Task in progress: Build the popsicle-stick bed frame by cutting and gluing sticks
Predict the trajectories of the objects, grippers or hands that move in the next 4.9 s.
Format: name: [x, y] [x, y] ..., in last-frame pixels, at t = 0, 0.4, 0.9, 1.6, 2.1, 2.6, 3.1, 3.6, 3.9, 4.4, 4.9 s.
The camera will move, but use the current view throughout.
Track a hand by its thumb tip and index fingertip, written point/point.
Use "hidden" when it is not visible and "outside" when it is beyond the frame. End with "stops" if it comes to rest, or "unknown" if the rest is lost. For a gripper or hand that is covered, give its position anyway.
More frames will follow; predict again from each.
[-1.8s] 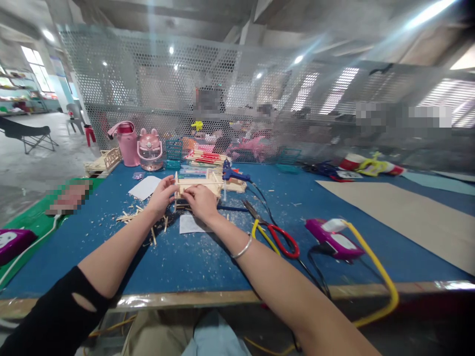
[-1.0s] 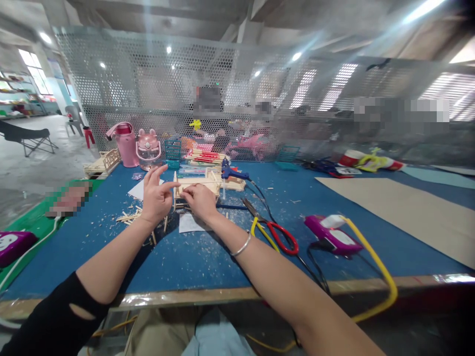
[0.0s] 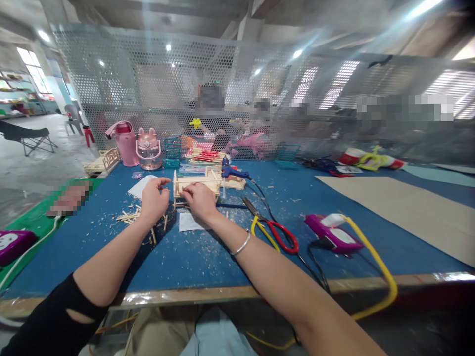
blue hot glue gun: [231, 171] [231, 171] [231, 171] [231, 171] [231, 171] [231, 171] [231, 171] [231, 171] [229, 168] [228, 170] [251, 157]
left hand: [165, 190]/[171, 183] [172, 195]/[174, 190] [183, 190]/[183, 192] [173, 192]/[180, 191] [176, 193]/[184, 187] [175, 192]/[182, 186] [169, 186]/[174, 183] [180, 183]/[182, 186] [167, 176]/[168, 182] [171, 186]/[171, 194] [171, 186]/[174, 194]
right hand: [181, 192]/[181, 194] [180, 192]/[181, 194] [183, 192]/[181, 193] [182, 192]/[183, 194] [185, 191]/[184, 194] [184, 190]/[183, 194] [182, 193]/[182, 195] [186, 189]/[187, 189] [240, 168]/[236, 167] [233, 176]/[231, 170] [243, 156]/[241, 163]

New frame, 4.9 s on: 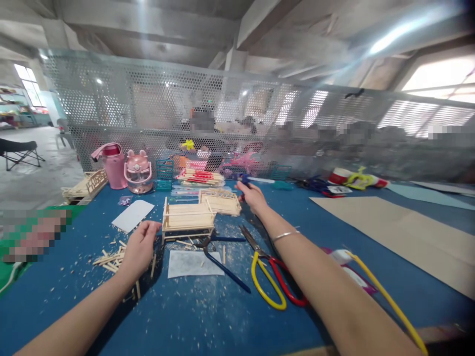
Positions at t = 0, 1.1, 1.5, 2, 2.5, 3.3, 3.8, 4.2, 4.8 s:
blue hot glue gun: [244, 182] [204, 225] [203, 225] [203, 225] [212, 217] [227, 195] stops
short wooden stick: hidden hidden hidden hidden hidden [165, 224] [174, 236] [183, 224] [179, 227]
left hand: [158, 221]/[161, 227] [160, 224]/[161, 233] [161, 225]/[161, 233] [161, 225]/[162, 232] [160, 224]/[161, 232] [165, 226]/[168, 225] [174, 237]/[169, 212] [169, 237]/[162, 224] [165, 233]/[165, 228]
right hand: [236, 181]/[234, 187] [206, 234]/[200, 230] [205, 235]/[200, 227] [205, 234]/[200, 227] [216, 227]/[215, 233] [229, 201]/[231, 191] [175, 239]/[170, 237] [184, 222]/[181, 225] [179, 224]/[178, 230]

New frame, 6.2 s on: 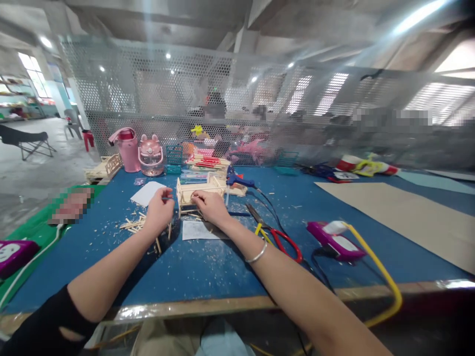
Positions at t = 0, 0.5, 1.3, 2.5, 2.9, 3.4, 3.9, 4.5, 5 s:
left hand: [171, 197]/[172, 189] [175, 200]/[177, 193] [183, 203]/[182, 194] [183, 203]/[182, 194] [183, 203]/[182, 194] [182, 204]/[181, 194] [182, 204]/[181, 194] [181, 202]/[180, 193] [155, 192]/[156, 183]
right hand: [192, 196]/[190, 201] [193, 195]/[190, 197] [192, 195]/[189, 198] [189, 196]/[187, 198] [190, 195]/[187, 198] [200, 195]/[194, 193] [206, 196]/[196, 191] [218, 185]/[217, 194] [187, 214]/[188, 216]

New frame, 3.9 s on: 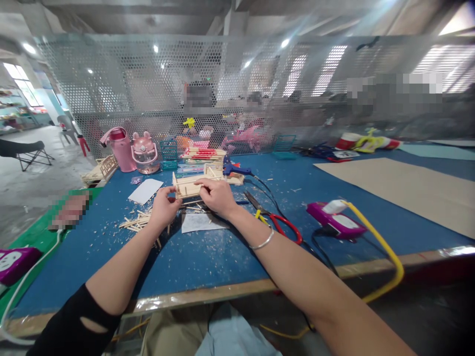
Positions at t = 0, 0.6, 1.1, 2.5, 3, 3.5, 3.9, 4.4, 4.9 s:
short wooden stick: hidden hidden hidden hidden [185, 228] [194, 196] [191, 186] [188, 187] [186, 198]
left hand: [180, 199]/[178, 190] [179, 198]/[177, 189] [151, 190]/[152, 181] [172, 225]/[163, 231] [181, 227]/[180, 233] [196, 202]/[198, 210] [172, 191]/[176, 199] [170, 191]/[173, 192] [188, 201]/[191, 207]
right hand: [202, 189]/[192, 185] [212, 177]/[213, 186] [186, 209]/[188, 211] [205, 211]/[208, 211] [185, 221]/[183, 224] [193, 198]/[194, 196] [192, 180]/[191, 185] [190, 184]/[190, 189] [184, 195]/[186, 198]

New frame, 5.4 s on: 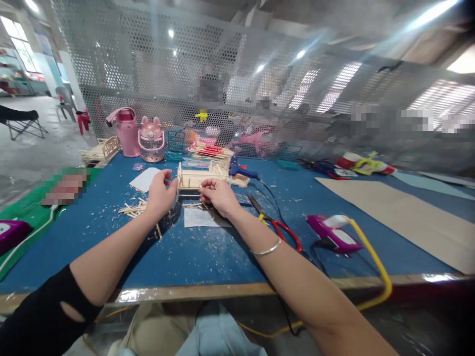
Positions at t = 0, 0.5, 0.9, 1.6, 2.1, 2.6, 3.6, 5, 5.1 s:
blue-handled cutting pliers: [242, 205] [242, 205] [242, 205] [242, 205] [242, 205] [242, 205] [242, 205] [237, 179] [250, 169]
short wooden stick: [200, 186] [196, 183] [192, 183] [191, 184] [191, 185] [192, 185] [197, 193] [229, 223] [211, 200]
left hand: [176, 178]/[173, 171] [196, 161]/[197, 173] [190, 154]/[197, 168] [168, 162]/[175, 175] [172, 166]/[177, 178] [170, 171]/[173, 172] [200, 187]/[199, 190] [228, 217]/[227, 225] [216, 201]/[215, 206]
right hand: [199, 190]/[201, 185] [194, 185]/[194, 187] [190, 184]/[189, 185] [189, 186]/[188, 186] [189, 185]/[189, 186] [190, 185]/[189, 187] [203, 195]/[200, 197] [236, 210]/[214, 186] [238, 202]/[222, 174]

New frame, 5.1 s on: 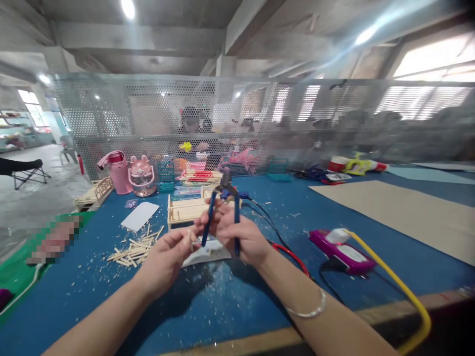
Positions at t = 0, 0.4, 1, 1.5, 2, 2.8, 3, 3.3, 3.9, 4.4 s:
blue-handled cutting pliers: [224, 201] [200, 228] [200, 231] [204, 219] [228, 235] [237, 234] stops
short wooden stick: [191, 237] [180, 224] [183, 227] hidden hidden hidden hidden [192, 237] [182, 214] [181, 216]
left hand: [195, 238]/[198, 243] [185, 223]/[186, 226] [188, 229]/[190, 235] [200, 221]/[198, 239] [122, 230]/[128, 254] [207, 272]/[209, 283] [184, 236]/[192, 237] [196, 239]/[196, 261] [157, 207]/[156, 201] [170, 221]/[168, 207]
right hand: [219, 236]/[201, 208] [217, 248]/[196, 219] [215, 246]/[198, 222] [213, 228]/[205, 210] [229, 243]/[229, 227] [213, 225]/[212, 219] [202, 217]/[193, 213] [192, 244]/[186, 243] [181, 218]/[181, 218] [179, 214]/[178, 213]

